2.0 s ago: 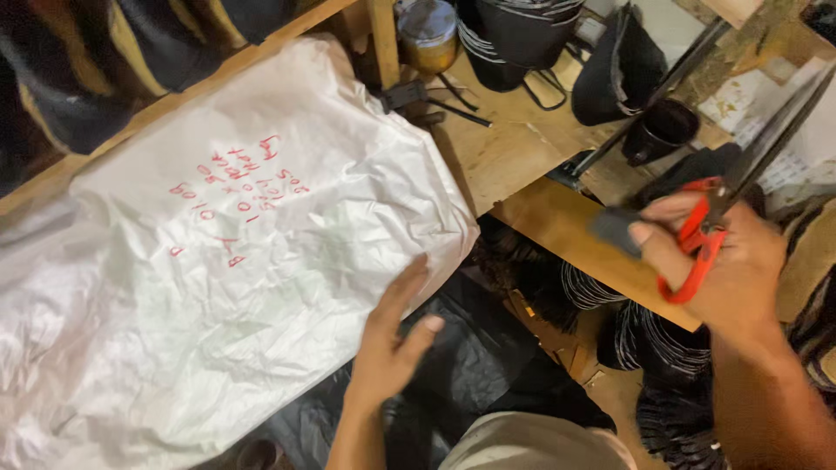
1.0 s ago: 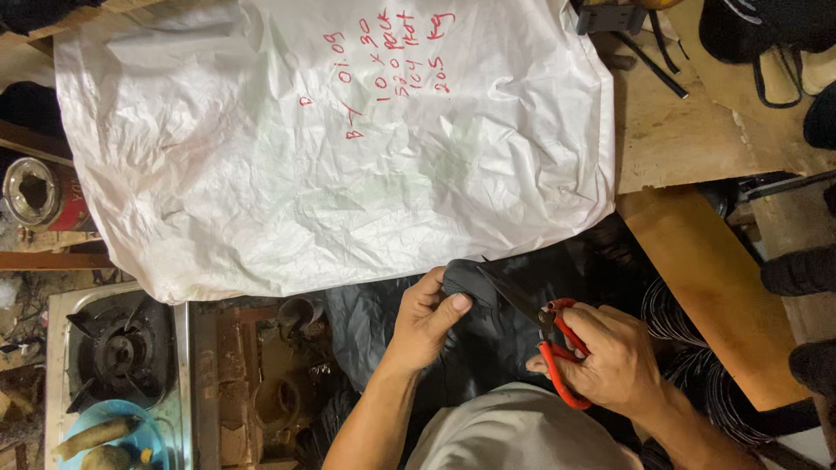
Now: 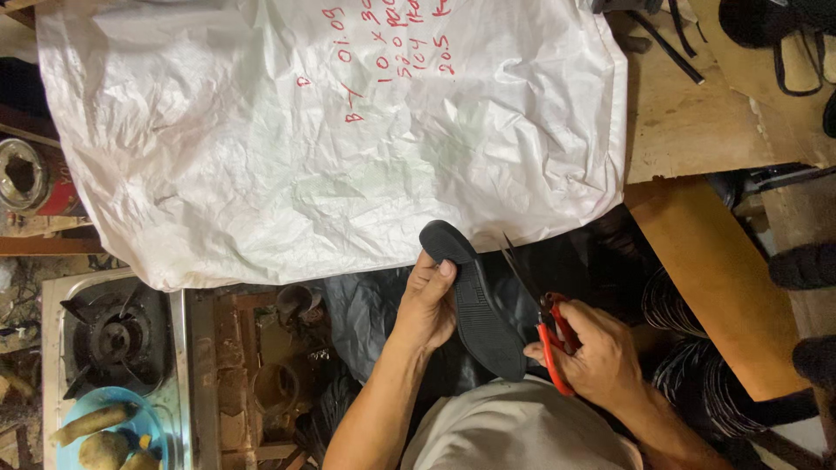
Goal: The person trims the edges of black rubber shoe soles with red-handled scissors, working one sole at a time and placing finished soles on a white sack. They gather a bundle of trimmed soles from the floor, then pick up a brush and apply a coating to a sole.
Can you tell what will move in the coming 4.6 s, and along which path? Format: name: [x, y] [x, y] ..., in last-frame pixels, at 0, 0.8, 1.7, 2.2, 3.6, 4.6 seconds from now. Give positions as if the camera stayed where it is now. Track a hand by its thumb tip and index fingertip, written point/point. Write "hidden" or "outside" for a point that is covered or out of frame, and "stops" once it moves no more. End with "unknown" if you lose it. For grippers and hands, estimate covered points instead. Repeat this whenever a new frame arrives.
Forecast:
red-handled scissors: [543, 311] [550, 318] [591, 285] [760, 247] [591, 287] [577, 307]
black rubber sole: [475, 300] [505, 315] [512, 311] [562, 261] [485, 320] [494, 277]
left hand: [447, 263]/[458, 243] [480, 277]/[492, 259] [503, 292]/[515, 266] [473, 280]/[477, 265] [447, 238]/[468, 212] [475, 257]/[500, 251]
right hand: [525, 345]/[552, 320] [541, 344]/[567, 325] [562, 333]/[581, 296] [663, 272]/[669, 272] [568, 338]/[571, 303] [544, 349]/[559, 315]

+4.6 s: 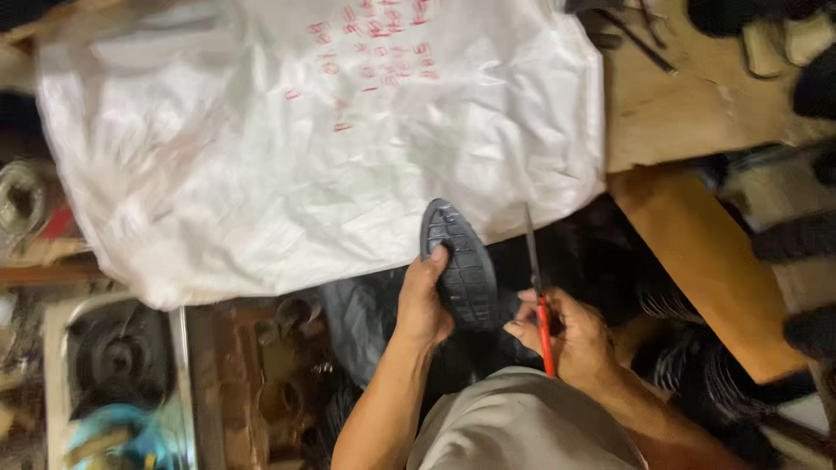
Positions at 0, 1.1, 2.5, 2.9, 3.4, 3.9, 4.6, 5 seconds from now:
red-handled scissors: [538, 290] outside outside outside [832, 364] [539, 265] [508, 292] [519, 292]
black rubber sole: [462, 268] outside outside outside stops
black rubber sole: [797, 239] [797, 239] [797, 239] [821, 243] [611, 287] [470, 276] [480, 306] [477, 306]
left hand: [438, 248]/[463, 241] [592, 335]/[607, 316] outside outside [658, 238]/[658, 225] [439, 245]/[430, 224] [438, 256]/[433, 239] [442, 260]/[435, 238]
right hand: [510, 331]/[522, 298] outside outside [815, 421]/outside [743, 356]/[803, 326] [522, 307]/[531, 276] [500, 326]/[527, 302] [511, 320]/[532, 298]

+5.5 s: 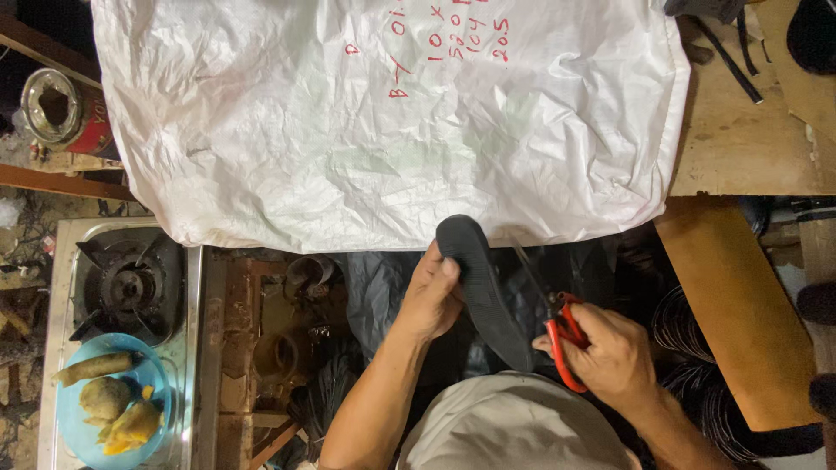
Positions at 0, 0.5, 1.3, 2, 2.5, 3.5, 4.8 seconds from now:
red-handled scissors: [551, 311] [551, 362] outside [619, 382] [577, 373] [576, 376] [659, 383]
black rubber sole: [483, 292] [467, 311] [588, 395] [526, 290] [514, 303] [507, 312] [511, 336]
left hand: [456, 266]/[472, 238] [462, 301]/[439, 241] [570, 363]/[571, 329] [517, 286]/[516, 259] [507, 295]/[509, 273] [497, 309]/[507, 279] [521, 331]/[544, 333]
right hand: [537, 341]/[566, 322] [533, 407]/[567, 376] outside [593, 412]/[635, 387] [555, 409]/[595, 396] [555, 409]/[596, 387] [594, 417]/[611, 392]

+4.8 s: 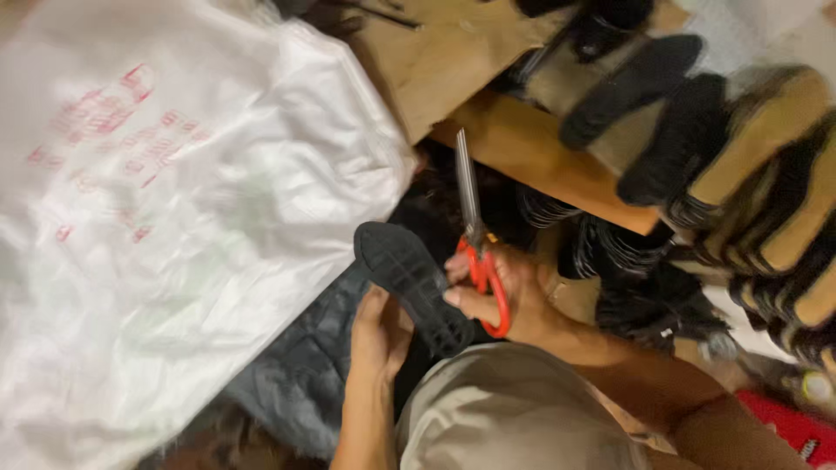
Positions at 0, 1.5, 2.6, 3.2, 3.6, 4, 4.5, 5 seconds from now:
red-handled scissors: [475, 238] [825, 251] [716, 231] [568, 192] [481, 213] [453, 233] [423, 228] [410, 253]
black rubber sole: [413, 287] [652, 149] [661, 139] stops
stack of black rubber soles: [630, 91] [630, 91] [635, 71] [281, 118] [230, 156] [223, 170] stops
black rubber sole: hidden hidden hidden hidden hidden [214, 145] [384, 251] [341, 257]
left hand: [379, 283]/[402, 269] [652, 190]/[691, 153] [626, 90]/[593, 86] [245, 196]/[245, 170] [230, 216]/[173, 211] [190, 199]/[181, 188] [351, 255]/[350, 234] [316, 263]/[313, 243]
right hand: [455, 298]/[457, 271] [744, 254]/[763, 243] [658, 250]/[671, 233] [533, 238]/[533, 217] [461, 257]/[459, 228] [440, 273]/[435, 244] [415, 273]/[422, 248] [417, 297]/[420, 253]

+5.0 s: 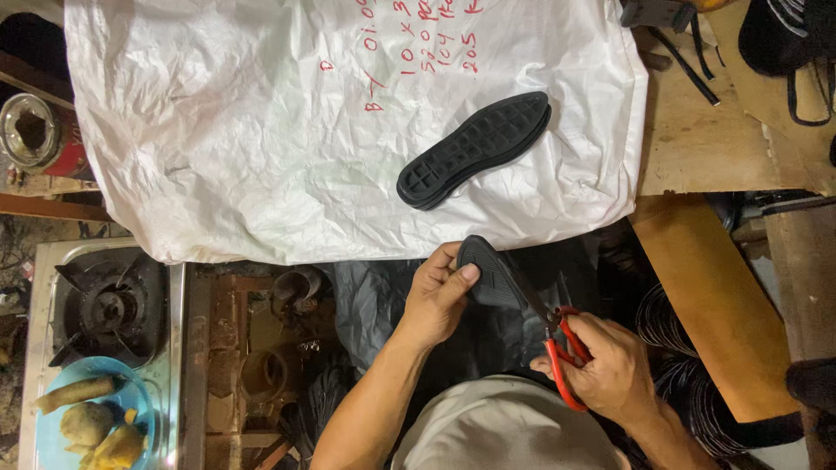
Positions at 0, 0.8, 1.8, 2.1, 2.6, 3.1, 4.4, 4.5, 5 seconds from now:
red-handled scissors: [551, 322] [573, 329] [565, 332] [580, 309] [731, 279] [558, 299] [567, 331] [570, 331] [553, 291]
black rubber sole: [494, 281] [489, 302] [496, 303] [509, 312] [560, 294] [474, 269] [471, 293] [470, 293] [439, 287]
left hand: [472, 270]/[479, 251] [478, 294]/[490, 278] [484, 291]/[494, 272] [501, 307]/[517, 288] [473, 297]/[470, 282] [449, 266]/[450, 243] [470, 306]/[476, 261] [468, 303]/[475, 266] [398, 221]/[431, 214]
right hand: [531, 363]/[560, 329] [552, 374]/[585, 341] [548, 374]/[577, 341] [556, 352]/[574, 320] [645, 305]/[642, 303] [537, 345]/[566, 303] [555, 380]/[585, 344] [556, 376]/[585, 341] [535, 337]/[542, 309]

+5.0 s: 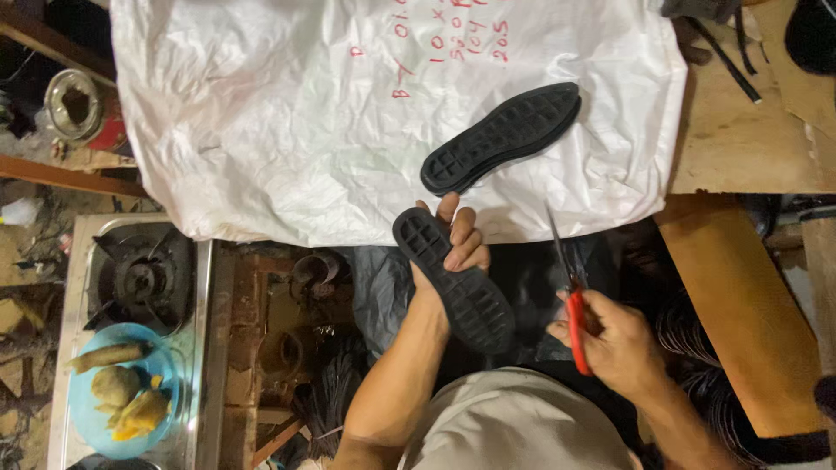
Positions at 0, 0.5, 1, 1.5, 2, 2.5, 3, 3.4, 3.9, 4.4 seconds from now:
red-handled scissors: [573, 287] [638, 284] [818, 431] outside [668, 452] [633, 351] [590, 310] [561, 287] [534, 293] [537, 304]
black rubber sole: [455, 279] [497, 300] [510, 329] outside outside outside outside hidden hidden hidden
black rubber sole: [500, 134] [500, 134] [500, 134] [500, 134] [500, 134] [511, 139] [471, 141] [448, 212] [470, 264] [468, 272]
left hand: [421, 207]/[454, 201] [412, 236]/[480, 248] [531, 364]/[550, 344] outside outside [535, 159]/[534, 116] [467, 144]/[459, 108] [432, 216]/[434, 196] [452, 258]/[458, 241] [453, 268]/[460, 249]
right hand: [551, 332]/[560, 305] [596, 332]/[608, 302] [712, 413]/[768, 397] outside outside/[639, 447] [590, 385]/[604, 352] [556, 351]/[566, 322] [539, 321]/[556, 295] [514, 337]/[542, 298] [522, 345]/[554, 322]

